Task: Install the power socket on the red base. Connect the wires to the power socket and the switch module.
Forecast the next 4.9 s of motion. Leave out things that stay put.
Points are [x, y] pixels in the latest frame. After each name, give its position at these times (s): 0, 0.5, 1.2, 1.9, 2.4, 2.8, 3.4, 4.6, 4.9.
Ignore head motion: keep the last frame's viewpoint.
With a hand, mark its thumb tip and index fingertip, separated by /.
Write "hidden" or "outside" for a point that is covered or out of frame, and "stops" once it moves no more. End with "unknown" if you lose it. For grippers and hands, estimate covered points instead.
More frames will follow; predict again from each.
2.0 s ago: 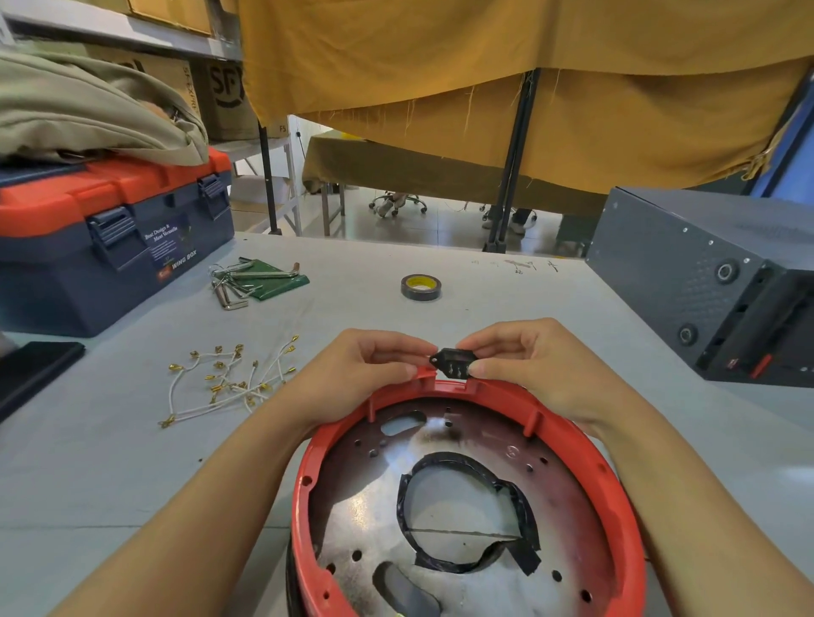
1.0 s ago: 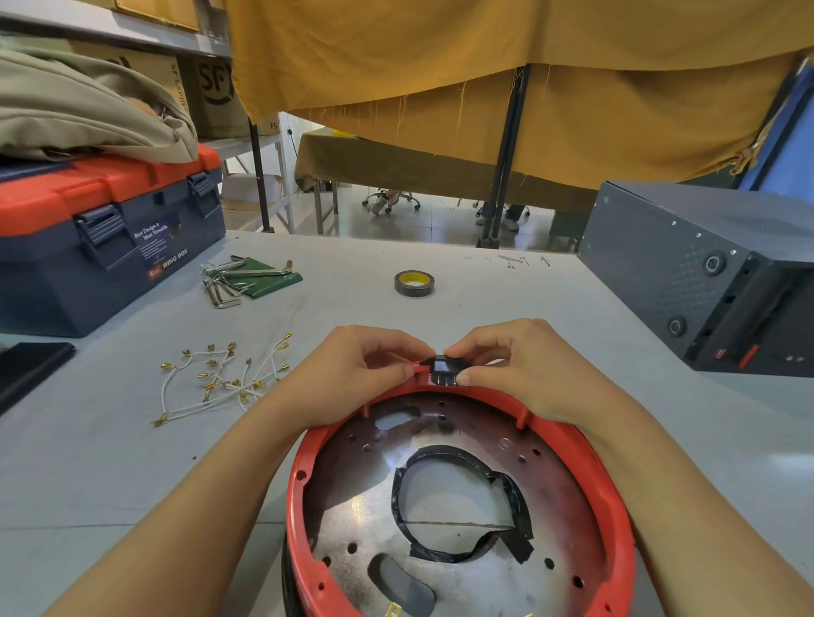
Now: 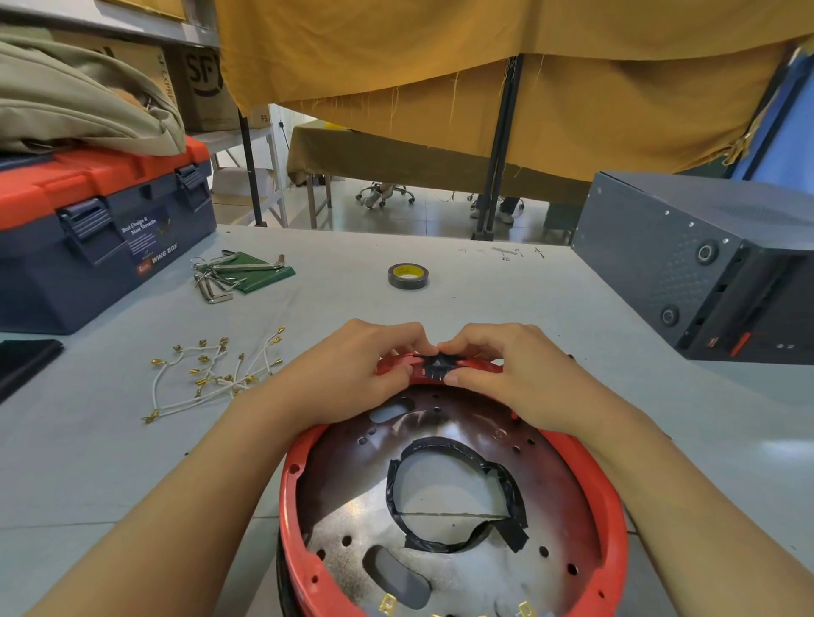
round red base with switches: [452, 501] [452, 502] [452, 502] [452, 503] [452, 503] [451, 504] [450, 507] [443, 525] [441, 513]
left hand: [414, 364]/[436, 353] [407, 369]/[433, 360] [409, 368]/[432, 366] [414, 360]/[436, 356] [413, 359]/[433, 353] [416, 360]/[438, 355] [416, 361]/[435, 359] [256, 373]/[274, 364] [246, 384]/[257, 373]
right hand: [443, 372]/[432, 355] [440, 377]/[430, 354] [438, 378]/[431, 355] [440, 394]/[433, 364] [453, 369]/[435, 363] [439, 380]/[431, 355] [436, 385]/[430, 356] [505, 379]/[484, 390] [479, 375]/[484, 377]

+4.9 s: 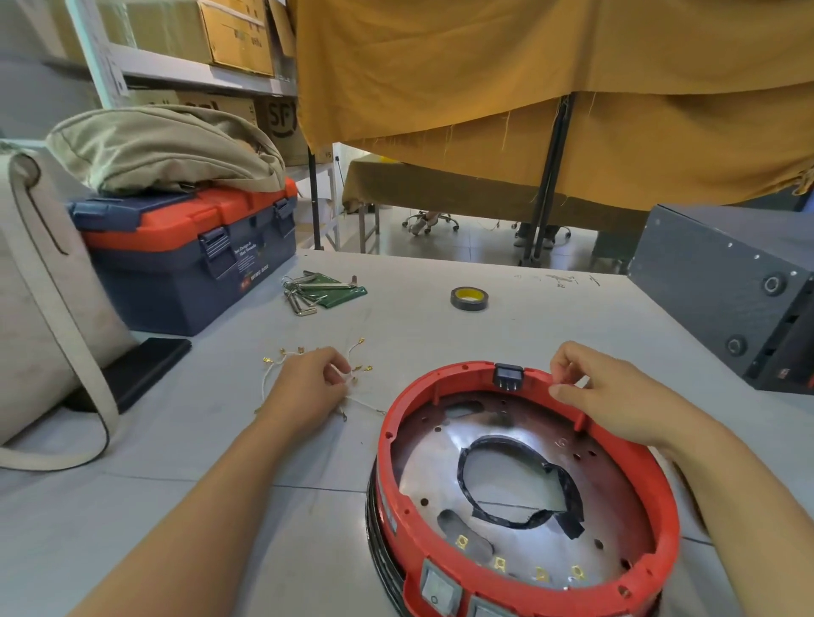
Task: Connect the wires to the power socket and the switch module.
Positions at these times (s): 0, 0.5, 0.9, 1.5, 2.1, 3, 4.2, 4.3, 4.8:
round red base with switches: [524, 494] [504, 477] [497, 476] [497, 476] [497, 476] [497, 476] [498, 504] [498, 506] [503, 516]
long branched white wire harness: [272, 375] [274, 378] [322, 368] [271, 309] [359, 350] [411, 375] [442, 436] [441, 454] [459, 483]
left hand: [339, 384]/[348, 375] [355, 376]/[360, 365] [334, 344]/[337, 336] [257, 280]/[257, 259] [367, 328]/[371, 318] [414, 364]/[421, 346] [508, 362]/[515, 368] [528, 375]/[531, 378] [560, 407]/[554, 397]
right hand: [547, 386]/[553, 387] [497, 383]/[466, 359] [497, 384]/[474, 369] [499, 387]/[472, 371] [492, 367]/[471, 342] [437, 355]/[435, 342] [538, 360]/[535, 353] [546, 367]/[544, 360] [559, 391]/[559, 389]

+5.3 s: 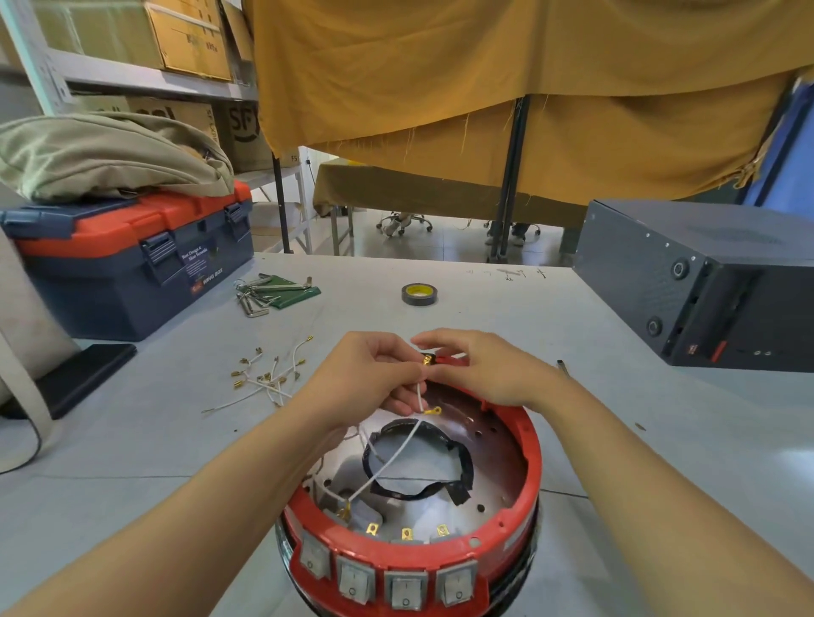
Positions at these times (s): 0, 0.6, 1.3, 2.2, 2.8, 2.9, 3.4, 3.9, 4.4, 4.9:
black power socket: [430, 359] [455, 373] [456, 389] stops
round red base with switches: [413, 481] [388, 473] [385, 474] [381, 473] stops
long branched white wire harness: [375, 464] [361, 439] [361, 447] [365, 448] [364, 449] [363, 449] [319, 392] [318, 392] [315, 394] [311, 397]
left hand: [425, 372]/[423, 372] [420, 392]/[422, 394] [436, 385]/[433, 391] [437, 386]/[439, 391] [439, 386]/[442, 392] [440, 385]/[442, 393] [441, 384]/[443, 392] [441, 383]/[444, 391] stops
right hand: [424, 368]/[408, 343] [456, 373]/[440, 354] [441, 364]/[421, 352] [441, 364]/[423, 353] [444, 365]/[423, 355] [444, 364]/[425, 357] stops

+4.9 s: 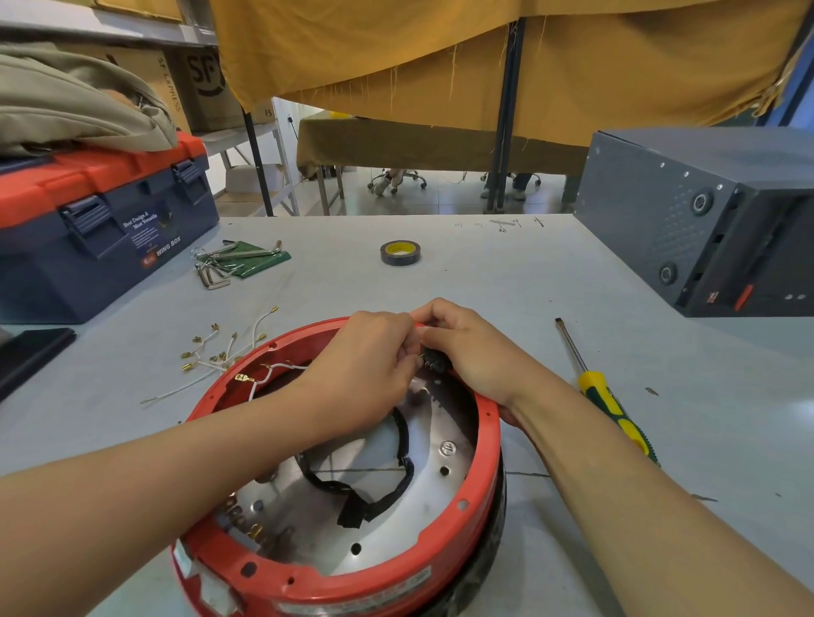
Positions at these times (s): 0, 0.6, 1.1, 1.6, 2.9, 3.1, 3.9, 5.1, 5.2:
black power socket: [436, 360] [438, 359] [435, 361] [436, 362] [421, 330] [414, 328] [394, 329] stops
round red base with switches: [342, 463] [340, 461] [339, 461] [341, 465] [390, 450] [393, 447] [385, 446] stops
long branched white wire harness: [262, 380] [264, 368] [324, 449] [326, 457] [346, 433] stops
forked white wire with brass terminals: [202, 349] [202, 349] [202, 349] [202, 349] [198, 352] [203, 353] [198, 349] [180, 342] [180, 342]
left hand: [416, 350]/[413, 359] [413, 353]/[418, 359] [414, 356]/[411, 367] [416, 358]/[413, 370] [206, 363]/[216, 354] [204, 370]/[209, 359] [199, 358]/[221, 352] [220, 377]/[203, 393] [221, 379]/[204, 397]
right hand: [418, 331]/[396, 333] [419, 333]/[398, 332] [418, 330]/[399, 331] [416, 328]/[398, 328] [414, 342]/[385, 315] [408, 339]/[376, 315] [392, 341]/[361, 315] [393, 341]/[367, 313] [395, 342]/[369, 314]

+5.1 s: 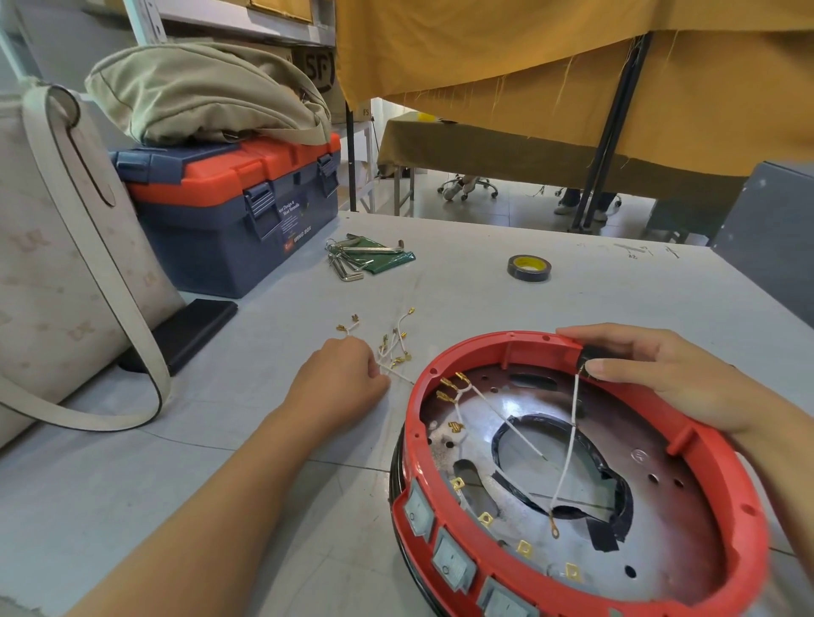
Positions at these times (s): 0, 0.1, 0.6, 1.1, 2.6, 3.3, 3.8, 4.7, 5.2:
forked white wire with brass terminals: [348, 332] [348, 332] [356, 331] [362, 343] [335, 343] [349, 347] stops
left hand: [380, 372]/[363, 385] [381, 375]/[366, 389] [369, 364]/[385, 368] [353, 328]/[361, 328] [357, 350]/[349, 351] [351, 365]/[364, 374] [354, 365]/[357, 374] [407, 359]/[394, 362] [371, 345]/[376, 349]

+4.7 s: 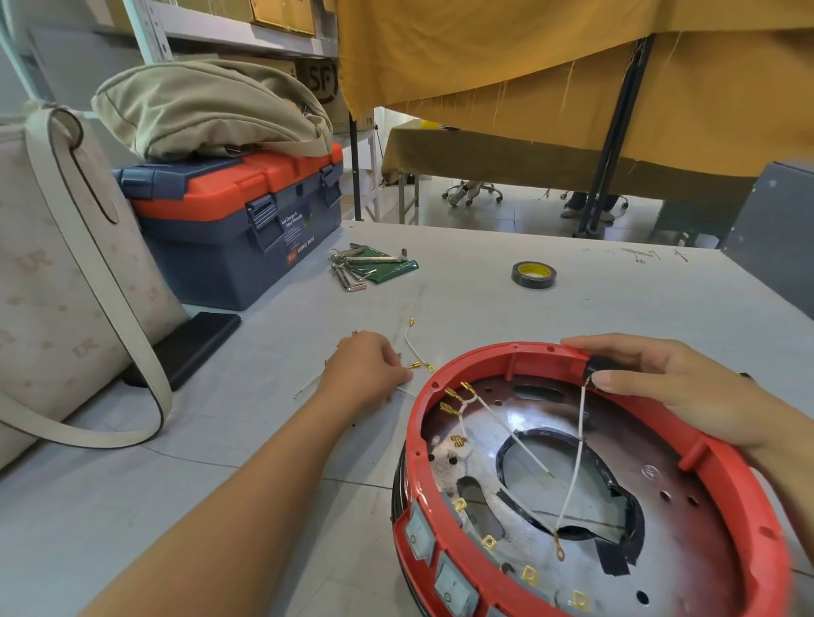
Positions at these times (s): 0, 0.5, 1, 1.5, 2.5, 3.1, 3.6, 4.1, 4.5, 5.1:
black power socket: [598, 369] [598, 369] [598, 369] [598, 369] [601, 369] [625, 398] [653, 435] [646, 428] stops
round red base with switches: [581, 494] [581, 494] [581, 494] [581, 494] [557, 495] [530, 502] [538, 527] [526, 498] stops
short white wire with brass terminals: hidden [391, 357] [390, 367] [399, 295] [529, 328] [613, 403] [638, 432] [629, 465] [623, 457] [626, 448]
left hand: [410, 371]/[397, 374] [374, 356]/[379, 361] [391, 339]/[377, 349] [397, 266]/[399, 267] [531, 336]/[542, 328] [609, 396]/[620, 407] [628, 417]/[635, 430] [625, 420]/[644, 428] [630, 422]/[638, 433] [635, 421]/[639, 434]
right hand: [600, 383]/[558, 347] [598, 383]/[559, 345] [597, 384]/[559, 346] [597, 382]/[559, 346] [589, 377]/[562, 348] [623, 379]/[595, 360] [615, 391]/[591, 395] [620, 375]/[597, 382] stops

